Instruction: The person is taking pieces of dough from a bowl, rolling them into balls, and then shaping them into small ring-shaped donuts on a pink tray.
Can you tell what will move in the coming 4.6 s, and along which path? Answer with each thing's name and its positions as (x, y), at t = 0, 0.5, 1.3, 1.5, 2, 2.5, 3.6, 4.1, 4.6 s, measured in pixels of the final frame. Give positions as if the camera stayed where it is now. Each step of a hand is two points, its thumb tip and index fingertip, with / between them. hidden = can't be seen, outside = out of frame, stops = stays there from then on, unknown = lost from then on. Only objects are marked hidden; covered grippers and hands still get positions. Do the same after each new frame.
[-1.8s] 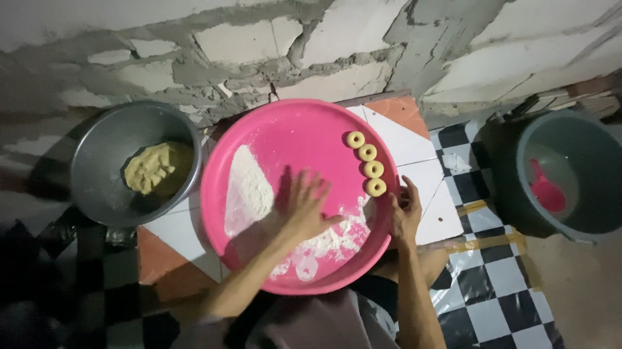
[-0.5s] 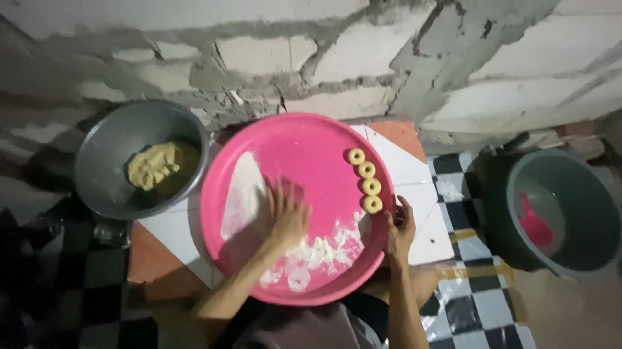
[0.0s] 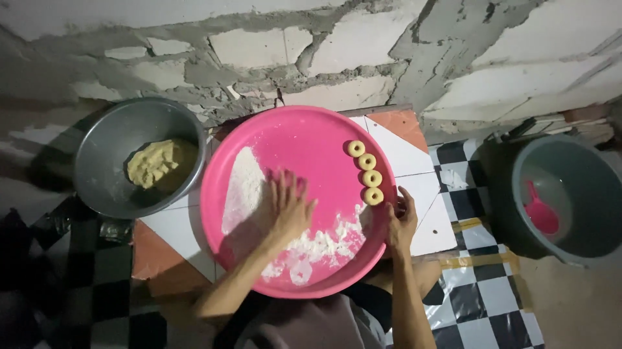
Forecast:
left hand: (321, 200)/(309, 179) (309, 201)/(301, 182) (335, 198)/(333, 181) (317, 216)/(319, 197) (322, 208)/(329, 209) (327, 223)/(340, 202) (330, 197)/(326, 175) (323, 199)/(317, 178) (326, 208)/(320, 183)

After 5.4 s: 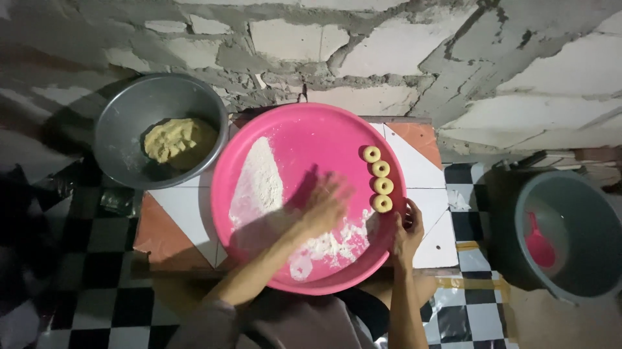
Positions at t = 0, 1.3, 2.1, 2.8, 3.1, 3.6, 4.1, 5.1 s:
left hand: (350, 208)/(355, 189) (343, 218)/(359, 204) (326, 210)/(337, 188) (349, 211)/(362, 188) (344, 223)/(353, 199) (366, 234)/(362, 202) (367, 226)/(372, 196) (299, 179)/(317, 159)
right hand: (392, 214)/(407, 201) (393, 214)/(411, 201) (394, 214)/(411, 201) (395, 216)/(412, 201) (394, 215)/(411, 201) (396, 215)/(413, 202) (396, 214)/(412, 200) (415, 213)/(424, 203)

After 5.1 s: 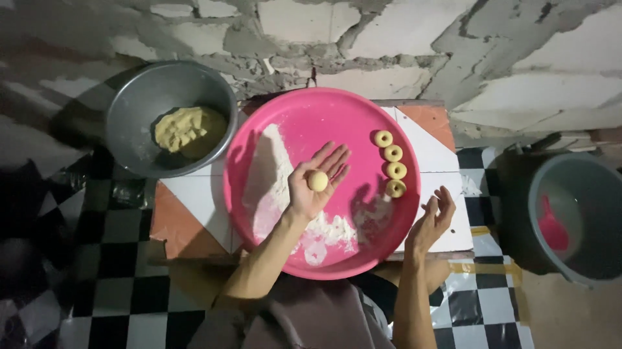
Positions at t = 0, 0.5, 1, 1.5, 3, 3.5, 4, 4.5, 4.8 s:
left hand: (314, 162)/(332, 143) (309, 156)/(328, 141) (300, 187)/(313, 147) (271, 185)/(304, 157) (269, 163)/(319, 149) (294, 183)/(312, 149) (272, 186)/(316, 158) (289, 169)/(316, 137) (268, 169)/(315, 144)
right hand: (431, 197)/(441, 186) (317, 192)/(322, 156) (310, 186)/(315, 152) (300, 197)/(308, 151) (293, 217)/(300, 168) (273, 251)/(268, 199) (291, 219)/(294, 167) (270, 256)/(257, 201) (275, 245)/(268, 193)

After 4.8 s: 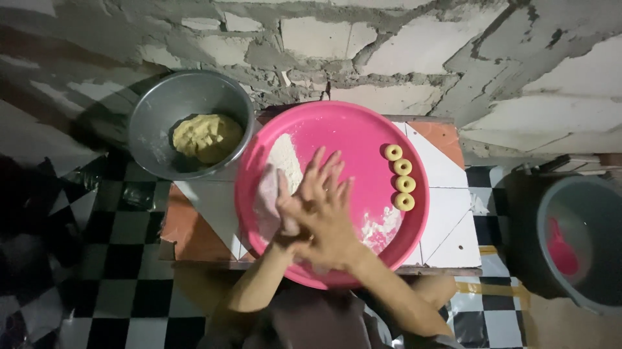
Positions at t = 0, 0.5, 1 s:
left hand: (279, 174)/(324, 151) (289, 184)/(335, 164) (274, 177)/(324, 156)
right hand: (284, 249)/(279, 198) (287, 243)/(283, 190) (301, 234)/(299, 181)

